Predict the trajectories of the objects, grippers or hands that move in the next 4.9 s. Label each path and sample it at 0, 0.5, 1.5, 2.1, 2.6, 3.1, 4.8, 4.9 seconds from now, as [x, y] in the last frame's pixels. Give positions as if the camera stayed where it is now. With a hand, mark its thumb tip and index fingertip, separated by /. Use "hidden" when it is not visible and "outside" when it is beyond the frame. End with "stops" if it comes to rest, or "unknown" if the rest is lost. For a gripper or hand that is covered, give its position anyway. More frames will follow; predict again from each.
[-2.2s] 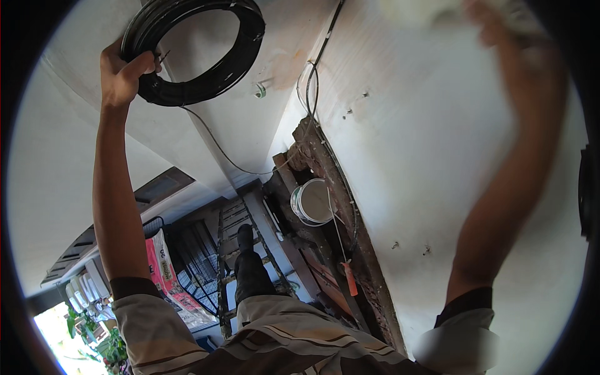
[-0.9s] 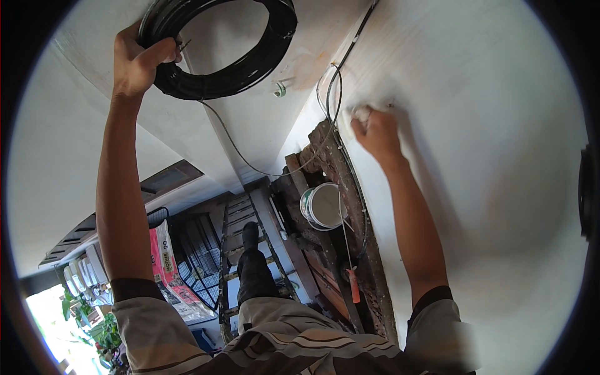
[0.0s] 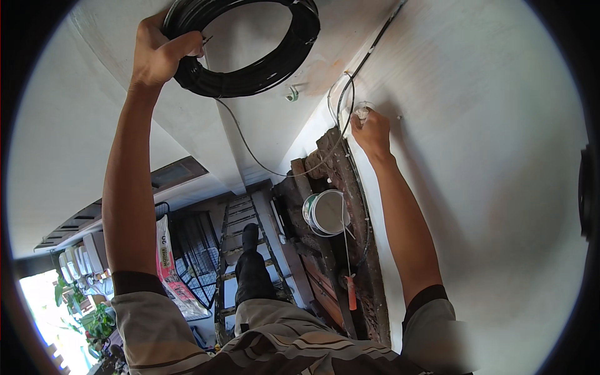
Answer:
white paintbrush: [360, 112] [358, 108] hidden hidden [432, 38] hidden hidden hidden
left hand: [188, 42]/[199, 29] [187, 42]/[199, 30] [192, 40]/[205, 18] [195, 47]/[204, 32] stops

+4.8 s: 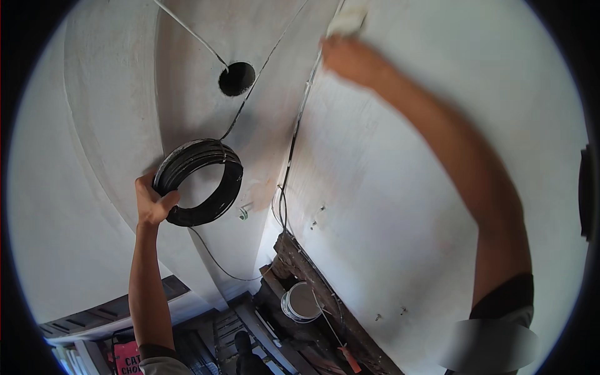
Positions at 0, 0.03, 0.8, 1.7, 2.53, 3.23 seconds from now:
white paintbrush: [341, 31] [329, 53] hidden hidden hidden [336, 121]
right hand: [329, 58]/[328, 48] [324, 80]/[324, 70] outside [357, 21]/[377, 24] unknown

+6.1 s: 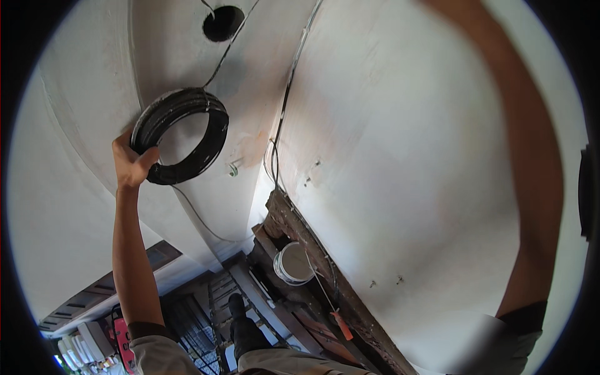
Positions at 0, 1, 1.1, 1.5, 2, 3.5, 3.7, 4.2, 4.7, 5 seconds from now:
white paintbrush: hidden [335, 39] [299, 89] hidden hidden hidden [305, 121] [301, 148] [345, 202] [324, 253]
right hand: outside [324, 69]/[333, 65] [311, 94]/[325, 91] unknown

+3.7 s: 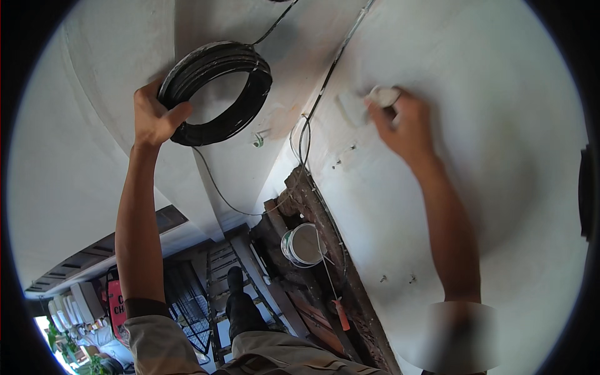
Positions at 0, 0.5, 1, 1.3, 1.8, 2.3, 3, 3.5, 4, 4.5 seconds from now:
coil of black cable: [215, 94] [218, 94] [216, 92] [216, 95] [218, 94] [285, 121] [303, 107] [318, 122] [307, 124] [246, 112]
white paintbrush: [367, 101] [348, 128] [391, 194] [355, 241] [416, 294] [422, 289] [428, 286] stops
left hand: [184, 105]/[180, 92] [185, 106]/[182, 93] [183, 104]/[181, 94] [181, 106]/[181, 94] [185, 110]/[187, 90] [272, 147]/[254, 119] [303, 139]/[282, 118] [330, 162]/[309, 133] [317, 168]/[293, 132] [226, 135]/[213, 117]
right hand: [371, 100]/[379, 100] [346, 132]/[351, 131] [401, 204]/[405, 198] [369, 246]/[371, 242] [418, 292]/[420, 291] [430, 289]/[428, 285] [434, 285]/[436, 284] stops

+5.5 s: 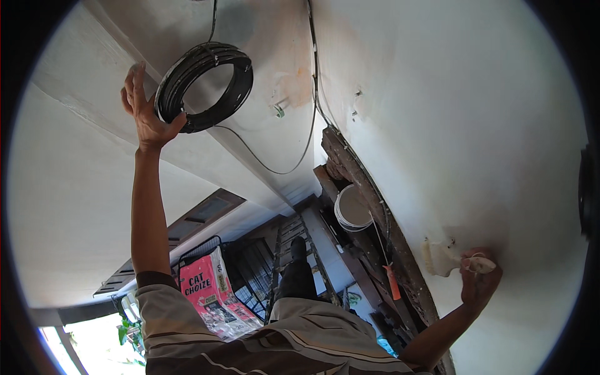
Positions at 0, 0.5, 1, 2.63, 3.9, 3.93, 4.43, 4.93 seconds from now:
white paintbrush: [455, 261] [440, 260] [372, 218] [359, 211] [354, 206] [353, 205] [351, 219] [297, 115]
left hand: [184, 109]/[176, 84] [192, 109]/[179, 91] [193, 103]/[150, 76] [189, 104]/[150, 73] [194, 103]/[152, 73] [193, 103]/[155, 74] [195, 106]/[152, 73] [196, 106]/[176, 77]
right hand: [464, 262]/[468, 260] [449, 258]/[454, 257] [374, 230]/[378, 220] [364, 212]/[365, 213] [358, 217]/[352, 208] [358, 216]/[352, 207] [349, 231]/[353, 222] [299, 125]/[301, 121]

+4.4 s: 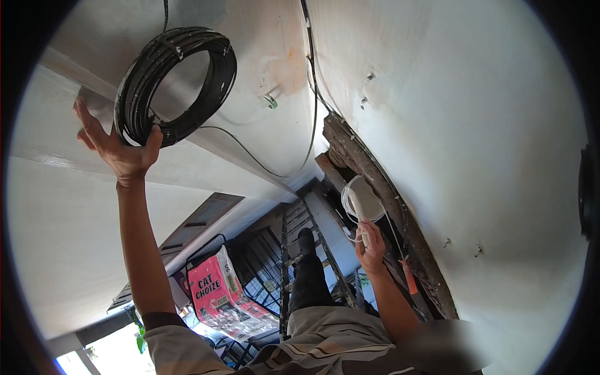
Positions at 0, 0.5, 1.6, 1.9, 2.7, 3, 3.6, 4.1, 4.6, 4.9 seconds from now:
white paintbrush: [360, 217] [287, 108] [294, 105] [294, 100] [291, 86] [295, 95] [288, 71] [275, 78] [284, 102] [278, 90]
left hand: [158, 120]/[97, 95] [159, 120]/[128, 90] [160, 121]/[139, 101] [160, 122]/[138, 102] [159, 121]/[143, 93] [163, 120]/[144, 96] [161, 118]/[140, 96] [158, 123]/[142, 100] stops
right hand: [359, 230]/[362, 221] [291, 121]/[293, 116] [290, 111]/[295, 106] [297, 98]/[299, 98] [296, 94]/[301, 89] [298, 93]/[301, 92] [297, 76]/[300, 74] [283, 68]/[284, 71] [287, 106]/[292, 103] [287, 91]/[290, 89]

